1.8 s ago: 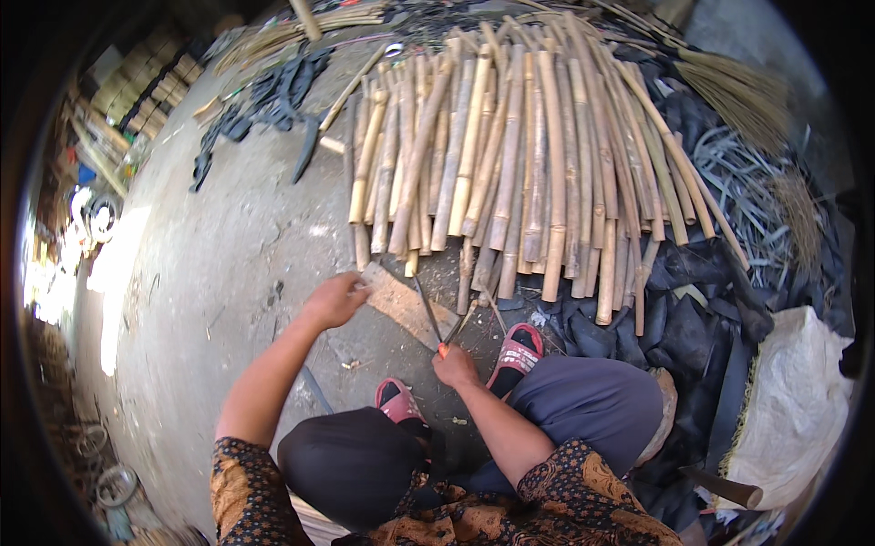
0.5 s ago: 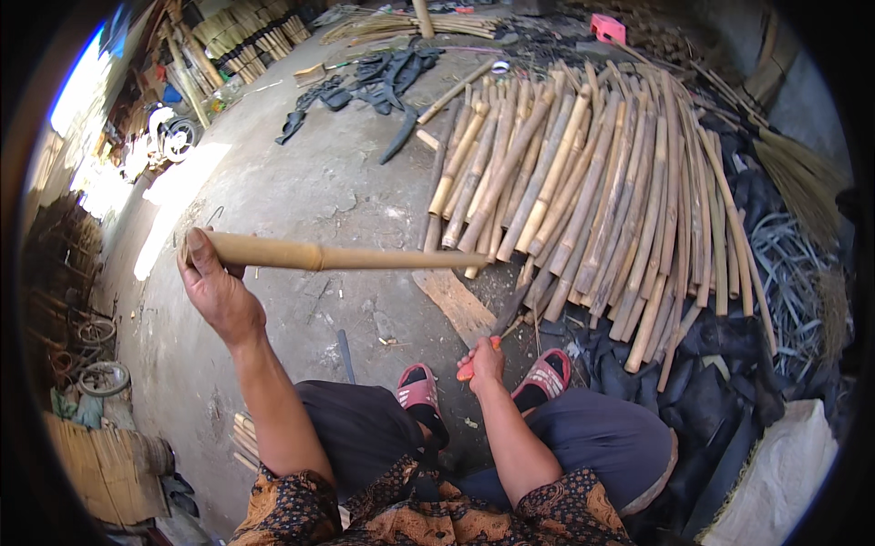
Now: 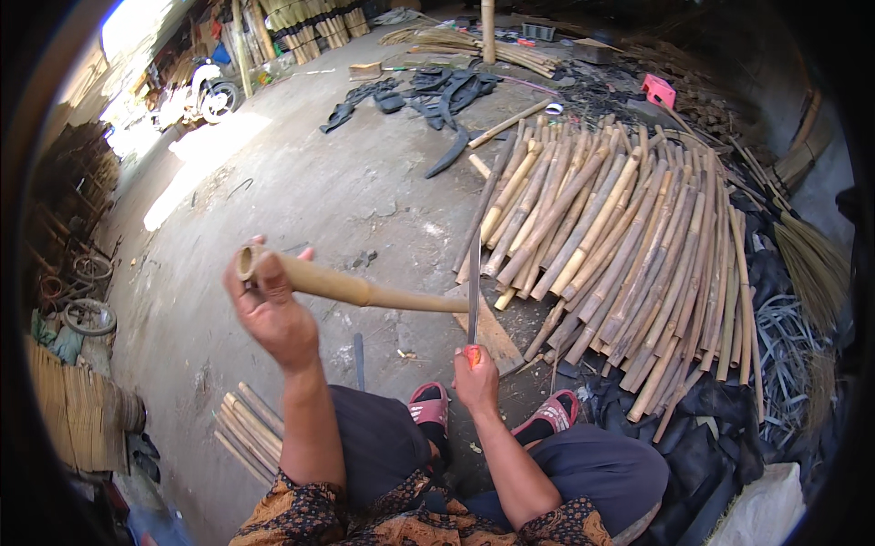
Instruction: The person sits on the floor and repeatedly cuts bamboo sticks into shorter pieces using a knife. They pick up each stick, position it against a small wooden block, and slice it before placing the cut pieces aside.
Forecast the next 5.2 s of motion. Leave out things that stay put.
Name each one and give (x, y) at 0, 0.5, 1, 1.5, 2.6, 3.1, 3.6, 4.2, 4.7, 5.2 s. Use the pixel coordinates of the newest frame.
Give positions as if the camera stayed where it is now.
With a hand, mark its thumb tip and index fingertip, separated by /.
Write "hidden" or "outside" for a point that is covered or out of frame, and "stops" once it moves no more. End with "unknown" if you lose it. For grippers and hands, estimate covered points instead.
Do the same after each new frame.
long knife with orange handle: (473, 303) (396, 293) (402, 296) (391, 280) (459, 285) (484, 305) (430, 263) (463, 302) (416, 295) (452, 299)
light tan bamboo stick: (366, 293) (390, 314) (415, 318) (414, 313) (435, 317) (434, 300) (416, 307) (420, 316) stops
left hand: (268, 259)/(262, 240) (292, 285)/(311, 284) (262, 312)/(307, 330) (255, 314)/(329, 352) (298, 270)/(363, 307) (269, 272)/(344, 274) (228, 286)/(311, 279) (235, 319)/(308, 282) (241, 298)/(306, 275) (251, 281)/(316, 291)
right hand: (462, 349)/(465, 357) (403, 362)/(415, 359) (414, 364)/(426, 363) (422, 368)/(434, 367) (465, 360)/(472, 364) (464, 347)/(471, 356) (448, 370)/(458, 366) (458, 354)/(468, 360) (437, 363)/(448, 363) (444, 357)/(455, 360)

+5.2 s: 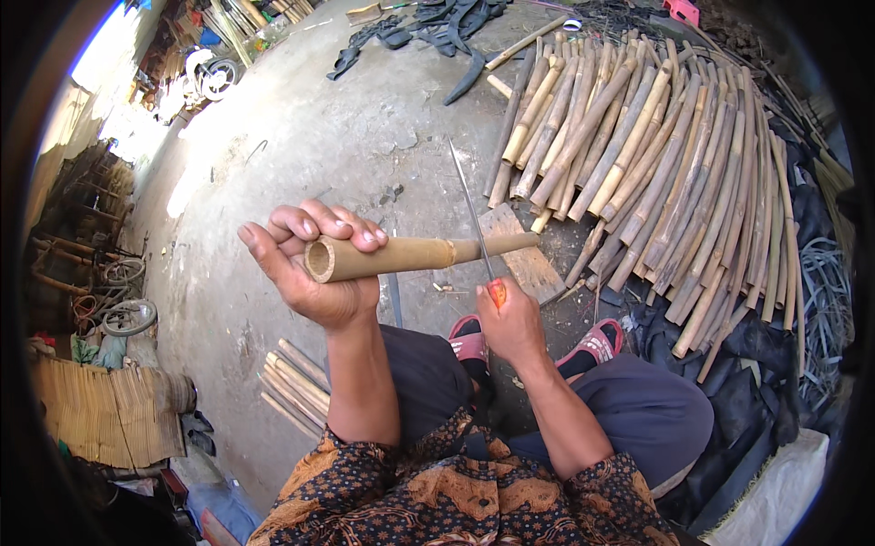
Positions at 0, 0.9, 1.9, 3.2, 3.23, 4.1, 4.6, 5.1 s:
long knife with orange handle: (476, 225) (536, 280) (550, 274) (527, 282) (527, 283) (537, 277) (544, 272) (487, 235)
light tan bamboo stick: (427, 253) (390, 231) (317, 438) hidden hidden hidden hidden hidden
dark brown bamboo stick: hidden hidden hidden (700, 201) (701, 198) (585, 146) (442, 203) (420, 236)
left hand: (240, 241)/(306, 237) (247, 218)/(282, 217) (369, 485)/(380, 481) (656, 288)/(640, 292) (658, 283)/(643, 289) (618, 194)/(604, 183) (405, 157)/(403, 147) (282, 205)/(322, 200)
right hand: (472, 290)/(485, 292) (534, 321)/(542, 324) (553, 310)/(557, 320) (523, 315)/(517, 309) (523, 317)/(517, 313) (551, 311)/(549, 319) (536, 301)/(542, 305) (486, 282)/(495, 284)

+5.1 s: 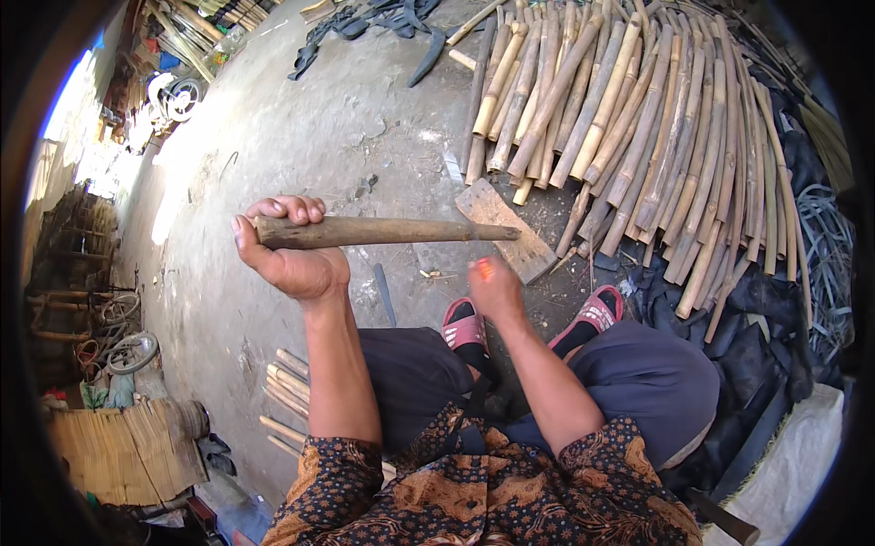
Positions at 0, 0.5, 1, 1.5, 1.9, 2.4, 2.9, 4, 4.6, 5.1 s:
long knife with orange handle: (465, 216) (473, 223) (481, 220) (471, 226) (456, 224) (499, 236) (461, 221) (444, 227) (537, 258) (555, 274)
dark brown bamboo stick: (386, 231) (387, 232) (393, 234) (399, 236) (407, 240) (406, 238) (418, 243) (412, 234) (425, 182) (333, 261)
left hand: (235, 225)/(274, 211) (220, 250)/(256, 227) (223, 235)/(255, 221) (223, 217)/(259, 218) (215, 217)/(263, 212) (209, 229)/(262, 204) (222, 214)/(271, 204) (206, 221)/(265, 211) (416, 177)/(413, 158) (356, 266)/(354, 270)
right hand: (470, 265)/(480, 265) (483, 266)/(491, 268) (485, 270)/(494, 270) (488, 274)/(496, 274) (488, 273)/(495, 273) (499, 276)/(505, 277) (487, 279)/(497, 276) (483, 284)/(492, 282) (535, 297)/(542, 298) (551, 299)/(556, 303)

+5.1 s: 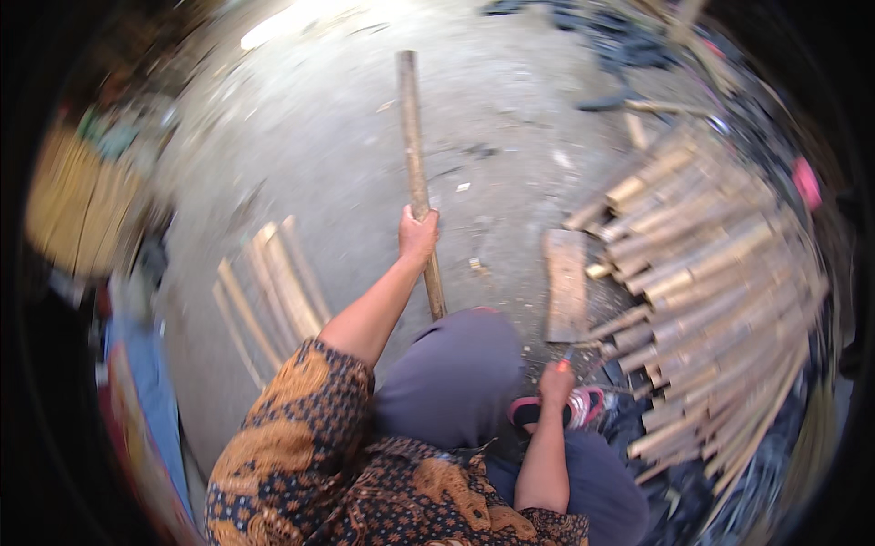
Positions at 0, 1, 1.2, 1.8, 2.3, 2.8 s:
long knife with orange handle: (570, 348) (571, 337) (570, 339) (581, 318) (560, 311) hidden
dark brown bamboo stick: (417, 191) (317, 311) hidden hidden hidden hidden
left hand: (435, 213)/(427, 213) (322, 286)/(314, 279) (432, 216)/(432, 206) (653, 378)/(637, 370) (645, 345)/(637, 349) (665, 316)/(652, 338)
right hand: (552, 365)/(552, 370) (553, 355)/(553, 360) (545, 350)/(545, 357) (559, 352)/(556, 334) (530, 339)/(532, 330) (539, 341)/(534, 342)

